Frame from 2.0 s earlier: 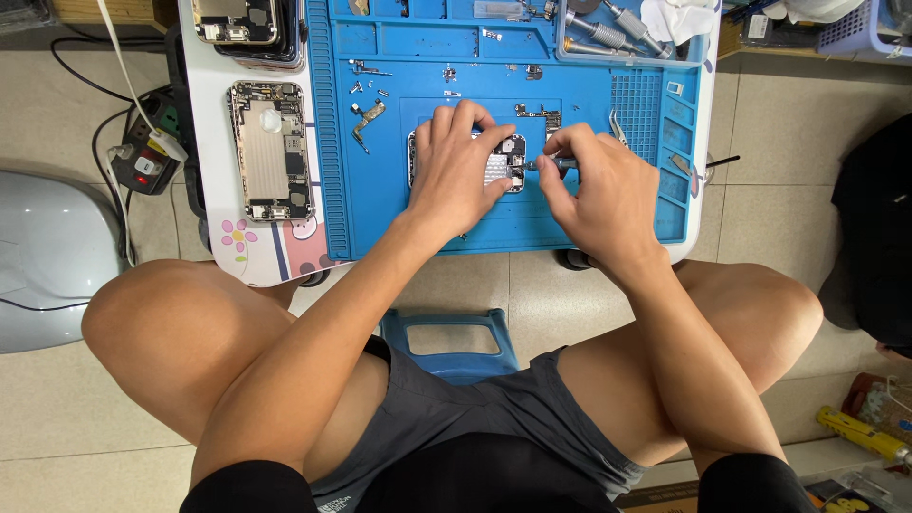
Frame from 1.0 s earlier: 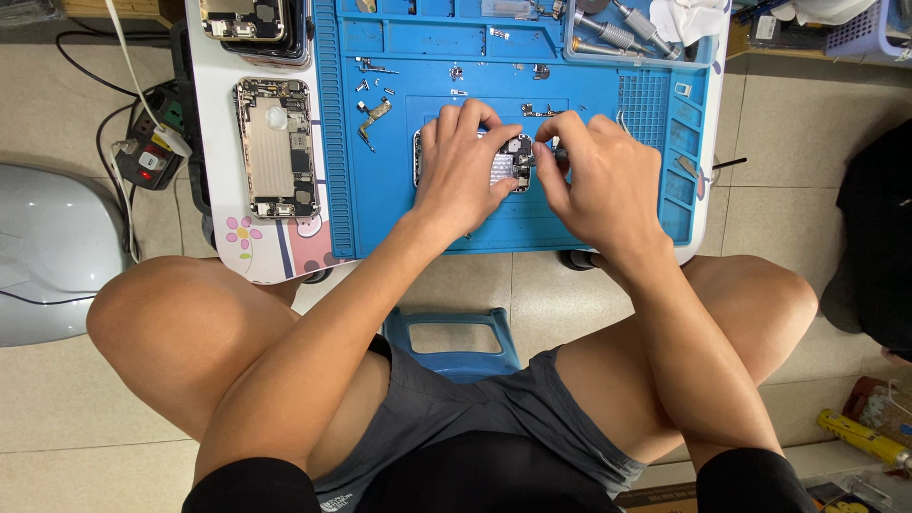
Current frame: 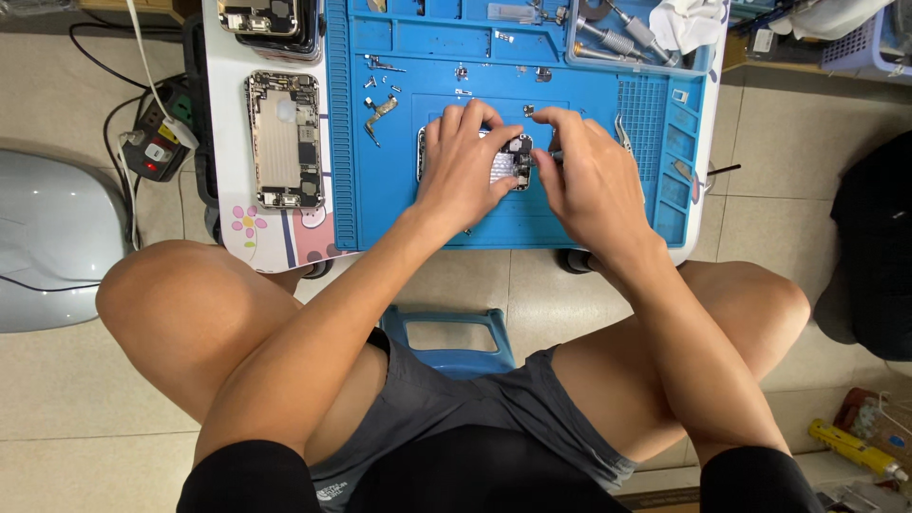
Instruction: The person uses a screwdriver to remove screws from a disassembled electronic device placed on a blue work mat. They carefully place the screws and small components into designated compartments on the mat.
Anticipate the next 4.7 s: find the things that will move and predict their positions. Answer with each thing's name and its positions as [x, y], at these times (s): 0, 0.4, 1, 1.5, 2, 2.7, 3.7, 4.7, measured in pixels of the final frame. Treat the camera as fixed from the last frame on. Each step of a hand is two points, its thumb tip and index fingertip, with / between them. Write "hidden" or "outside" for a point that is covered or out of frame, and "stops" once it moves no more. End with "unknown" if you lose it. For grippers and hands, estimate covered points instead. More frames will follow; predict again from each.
blue precision screwdriver: [556, 155] [550, 161] [550, 154] [547, 153] [545, 156] [551, 152] [692, 26] [643, 37]
right hand: [540, 148]/[540, 120] [538, 152]/[537, 131] [534, 149]/[535, 136] [538, 148]/[538, 138] [534, 147]/[533, 131] [543, 150]/[539, 139] [673, 27]/[678, 13] [664, 39]/[661, 32]

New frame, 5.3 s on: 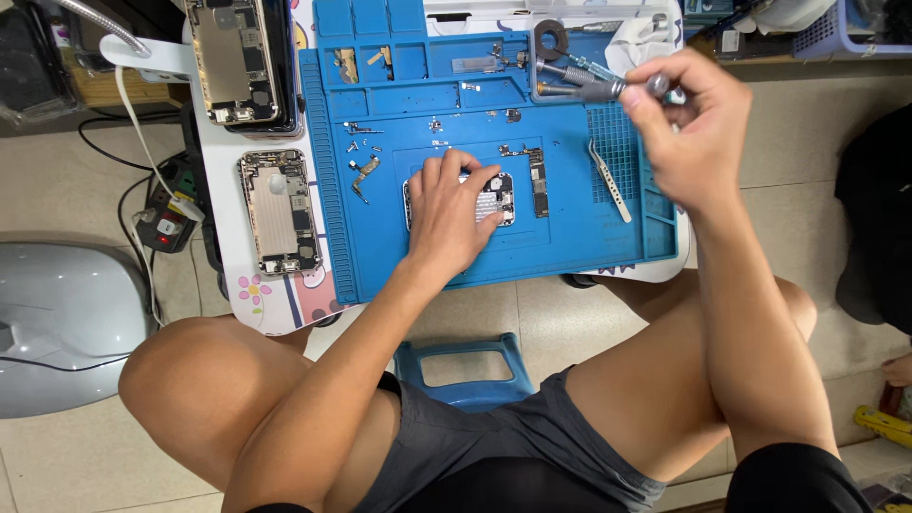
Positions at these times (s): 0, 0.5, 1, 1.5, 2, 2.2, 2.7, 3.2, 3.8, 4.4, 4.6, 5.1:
silver precision screwdriver: [616, 90] [525, 180] [524, 182] [508, 190] [511, 194] [506, 195] [509, 196] [508, 196] [533, 184] [545, 184] [546, 188] [546, 219]
right hand: [627, 88]/[628, 80] [521, 175]/[523, 174] [518, 181]/[522, 177] [510, 178]/[514, 175] [516, 179]/[511, 169] [510, 181]/[511, 174] [518, 185]/[507, 172] [519, 183]/[507, 175] [545, 166]/[531, 159] [561, 165]/[544, 157] [559, 168]/[544, 159] [534, 207]/[529, 203]

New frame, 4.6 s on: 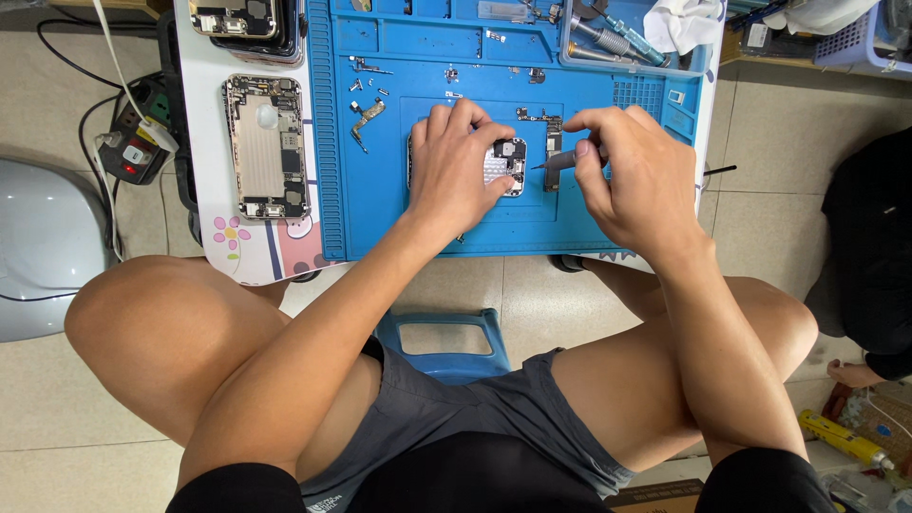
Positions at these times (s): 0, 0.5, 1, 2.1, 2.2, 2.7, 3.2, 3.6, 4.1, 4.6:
silver precision screwdriver: [570, 158] [565, 193] [606, 157] [559, 158] [559, 157] [593, 144] [597, 143] [603, 139] [620, 137] [652, 119]
left hand: [505, 186]/[508, 140] [508, 186]/[510, 141] [509, 188]/[510, 141] [507, 185]/[510, 134] [508, 185]/[510, 135] [510, 184]/[499, 176] [511, 180]/[504, 179] [514, 160]/[515, 160] [544, 154]/[542, 122] [422, 54]/[426, 42]
right hand: [589, 138]/[573, 126] [555, 178]/[549, 173] [585, 150]/[583, 154] [543, 149]/[547, 155] [545, 148]/[546, 153] [590, 131]/[582, 140] [599, 129]/[591, 138] [618, 123]/[596, 129] [609, 137]/[597, 124] [651, 108]/[631, 113]

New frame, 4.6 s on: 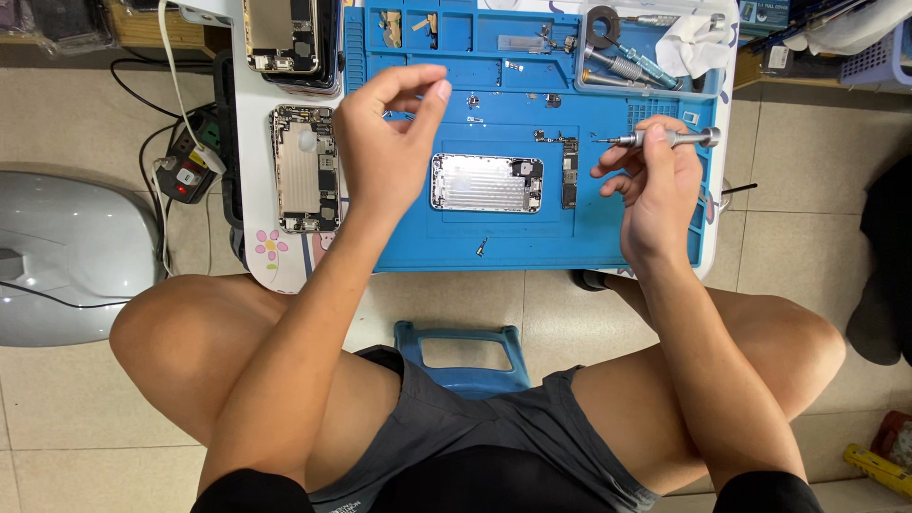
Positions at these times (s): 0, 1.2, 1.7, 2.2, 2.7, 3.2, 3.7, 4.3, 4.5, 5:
blue precision screwdriver: [648, 68] [648, 68] [648, 68] [648, 68] [648, 68] [648, 68] [652, 60] [709, 96] [676, 127] [719, 106]
silver precision screwdriver: [660, 138] [638, 137] [643, 143] [652, 145] [705, 41] [682, 38] [655, 49] stops
left hand: [441, 84]/[446, 73] [489, 177]/[484, 165] [527, 163]/[524, 167] [526, 165]/[517, 156] [538, 140]/[540, 152] [511, 120]/[511, 87] [511, 138]/[495, 107] [521, 149]/[510, 114] [527, 152]/[517, 117] [529, 160]/[520, 125]
right hand: [657, 128]/[639, 133] [645, 122]/[614, 117] [644, 128]/[612, 128] [651, 131]/[618, 131] [686, 26]/[687, 25] [659, 31]/[675, 32] [655, 66]/[660, 59] [680, 96]/[689, 92] [656, 129]/[662, 123] [708, 103]/[673, 121]

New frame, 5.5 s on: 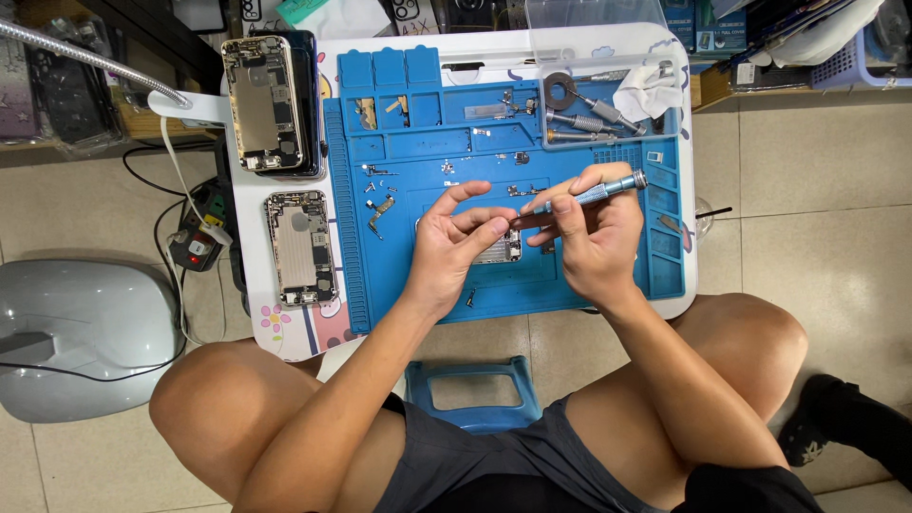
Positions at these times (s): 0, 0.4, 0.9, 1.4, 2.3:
blue precision screwdriver: [586, 195] [578, 195] [582, 192] [592, 190] [549, 236]
left hand: [504, 225]/[489, 187] [502, 221]/[487, 183] [502, 220]/[490, 179] [492, 208]/[477, 194] [512, 291]/[508, 252]
right hand: [559, 194]/[576, 189] [555, 191]/[571, 189] [559, 187]/[574, 186] [573, 180]/[583, 179] [532, 228]/[548, 227]

